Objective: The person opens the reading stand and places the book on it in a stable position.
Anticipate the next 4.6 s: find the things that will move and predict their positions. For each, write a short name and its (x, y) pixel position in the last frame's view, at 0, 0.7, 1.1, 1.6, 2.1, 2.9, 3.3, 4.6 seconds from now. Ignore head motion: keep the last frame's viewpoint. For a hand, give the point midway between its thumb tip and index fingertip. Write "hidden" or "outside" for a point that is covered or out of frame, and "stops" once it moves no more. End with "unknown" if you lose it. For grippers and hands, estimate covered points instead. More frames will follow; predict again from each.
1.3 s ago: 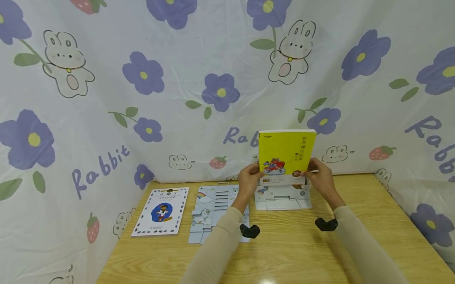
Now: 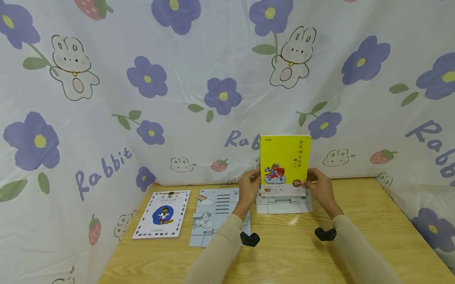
left hand: (254, 173) (252, 175) (252, 175) (252, 176) (253, 177) (237, 183) (223, 188) (191, 201)
right hand: (296, 176) (296, 179) (297, 178) (297, 177) (298, 176) (288, 181) (275, 188) (248, 209)

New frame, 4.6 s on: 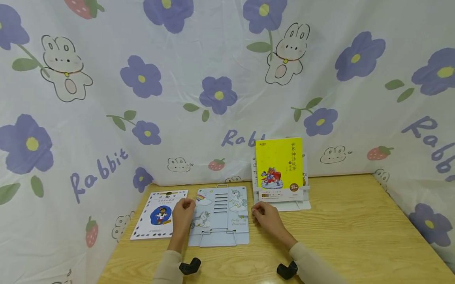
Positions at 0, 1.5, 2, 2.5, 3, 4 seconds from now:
left hand: (189, 200) (186, 200) (187, 197) (188, 194) (187, 192) (186, 188)
right hand: (245, 208) (241, 206) (241, 204) (240, 203) (240, 204) (236, 212)

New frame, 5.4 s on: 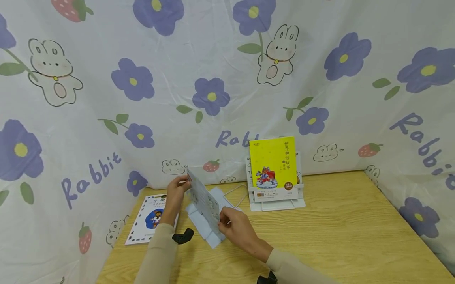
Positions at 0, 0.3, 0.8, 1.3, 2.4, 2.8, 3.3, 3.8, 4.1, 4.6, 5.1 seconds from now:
light blue unicorn reading stand: (206, 207) (204, 206) (200, 204) (198, 204) (199, 203) (198, 202) (199, 204) stops
left hand: (185, 179) (185, 176) (181, 175) (180, 174) (196, 196) (197, 197) (192, 198) (189, 198) stops
right hand: (215, 221) (211, 221) (203, 220) (201, 219) (199, 217) (200, 218) (222, 207) (231, 201) (228, 202) stops

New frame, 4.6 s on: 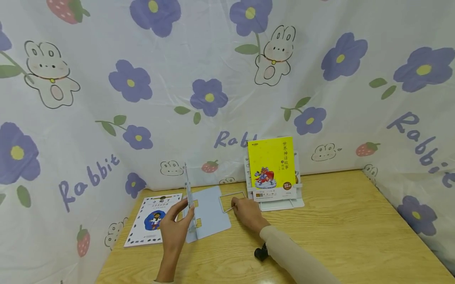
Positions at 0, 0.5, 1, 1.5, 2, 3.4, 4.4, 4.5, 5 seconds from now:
light blue unicorn reading stand: (197, 208) (197, 208) (197, 208) (198, 208) (201, 207) (208, 206) (218, 199) stops
left hand: (185, 202) (186, 202) (186, 202) (187, 202) (191, 202) (201, 202) (219, 203) stops
right hand: (227, 204) (226, 204) (223, 202) (223, 201) (221, 203) (221, 212) (224, 210) stops

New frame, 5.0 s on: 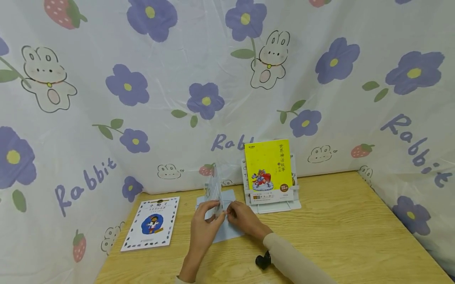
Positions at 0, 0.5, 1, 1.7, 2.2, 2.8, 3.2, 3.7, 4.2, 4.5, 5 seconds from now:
light blue unicorn reading stand: (215, 202) (215, 205) (215, 205) (215, 204) (215, 204) (215, 205) (213, 206) (212, 205) (211, 203) (211, 199) (213, 191)
left hand: (217, 206) (207, 201) (199, 183) (205, 174) (205, 175) (203, 176) (199, 178) (193, 179) (186, 182) (183, 183) (183, 184)
right hand: (222, 212) (225, 213) (220, 222) (210, 227) (210, 225) (212, 225) (213, 224) (218, 219) (223, 211) (226, 202) (232, 187)

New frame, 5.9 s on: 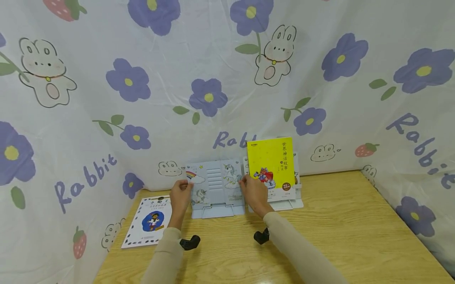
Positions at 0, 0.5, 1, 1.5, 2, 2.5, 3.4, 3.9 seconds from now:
white book with blue circle: (153, 221) (153, 221) (153, 221) (153, 221) (153, 221) (153, 220) (161, 225) (163, 223)
left hand: (185, 181) (184, 182) (177, 189) (163, 204) (146, 213) (137, 217) (136, 224) (139, 220)
right hand: (234, 182) (234, 182) (228, 193) (207, 214) (193, 222) (186, 220) stops

